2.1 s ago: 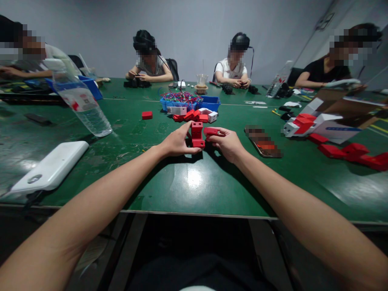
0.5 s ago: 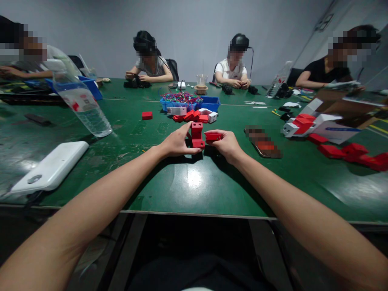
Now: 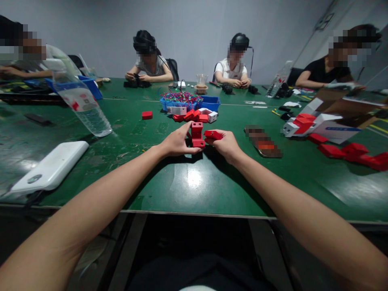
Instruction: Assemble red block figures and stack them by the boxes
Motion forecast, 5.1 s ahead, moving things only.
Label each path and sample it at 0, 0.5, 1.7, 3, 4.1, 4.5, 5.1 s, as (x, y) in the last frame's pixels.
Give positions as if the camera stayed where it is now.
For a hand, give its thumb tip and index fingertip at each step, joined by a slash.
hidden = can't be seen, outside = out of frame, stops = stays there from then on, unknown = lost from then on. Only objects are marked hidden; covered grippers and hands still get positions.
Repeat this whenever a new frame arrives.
flat red block: (213, 136) (214, 135) (205, 133) (205, 131) (207, 134) (207, 134) (211, 137)
left hand: (200, 151)/(198, 124) (200, 150)/(198, 125) (202, 151)/(198, 133) (201, 152)/(199, 134) (201, 153)/(199, 127) (201, 151)/(198, 123) (201, 151)/(197, 124)
right hand: (205, 141)/(204, 135) (207, 141)/(211, 136) (207, 132)/(209, 131) (204, 145)/(200, 133) (205, 137)/(208, 137) (207, 140)/(207, 130) (207, 142)/(209, 134)

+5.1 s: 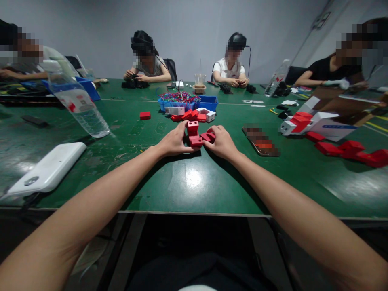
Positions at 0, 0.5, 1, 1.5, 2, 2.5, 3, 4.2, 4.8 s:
flat red block: (208, 137) (211, 128) (213, 131) (213, 129) (210, 130) (211, 128) (217, 128) (209, 128) (211, 129)
right hand: (204, 141)/(206, 133) (214, 122)/(213, 125) (217, 124)/(213, 126) (205, 130)/(208, 127) (213, 119)/(209, 126) (216, 116)/(209, 129) (221, 118)/(215, 129) (210, 121)/(209, 123) (207, 122)/(207, 130)

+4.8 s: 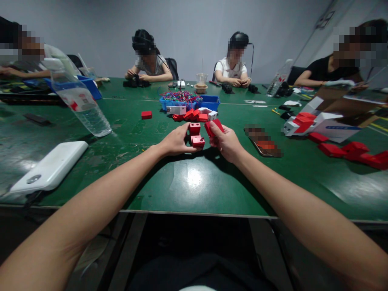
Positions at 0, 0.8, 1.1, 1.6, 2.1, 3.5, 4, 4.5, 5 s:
flat red block: (214, 129) (213, 130) (207, 135) stops
left hand: (199, 150)/(197, 129) (199, 151)/(199, 121) (196, 147)/(199, 119) stops
right hand: (210, 122)/(210, 130) (207, 131)/(210, 129) (202, 136)/(204, 136) (203, 135)/(206, 136) (203, 134)/(205, 135) (204, 134)/(205, 136) (205, 134)/(205, 136) (203, 134)/(205, 136) (204, 133)/(202, 136)

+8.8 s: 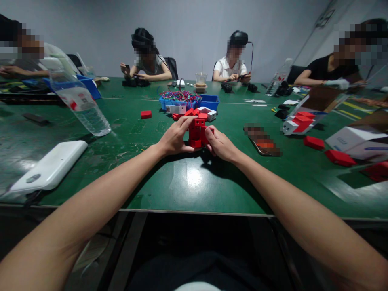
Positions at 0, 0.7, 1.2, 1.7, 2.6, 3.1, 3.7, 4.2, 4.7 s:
right hand: (205, 129)/(203, 136) (198, 135)/(202, 138) (198, 134)/(199, 138) (205, 127)/(204, 141) (196, 136)/(198, 138) (195, 135)/(198, 137) (196, 133)/(200, 140) (197, 131)/(201, 140) (203, 127)/(204, 140)

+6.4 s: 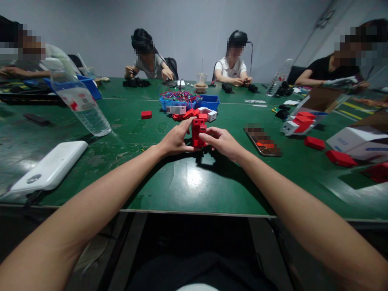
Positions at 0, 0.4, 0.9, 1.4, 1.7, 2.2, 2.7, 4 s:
right hand: (199, 135)/(201, 138) (204, 127)/(201, 137) stops

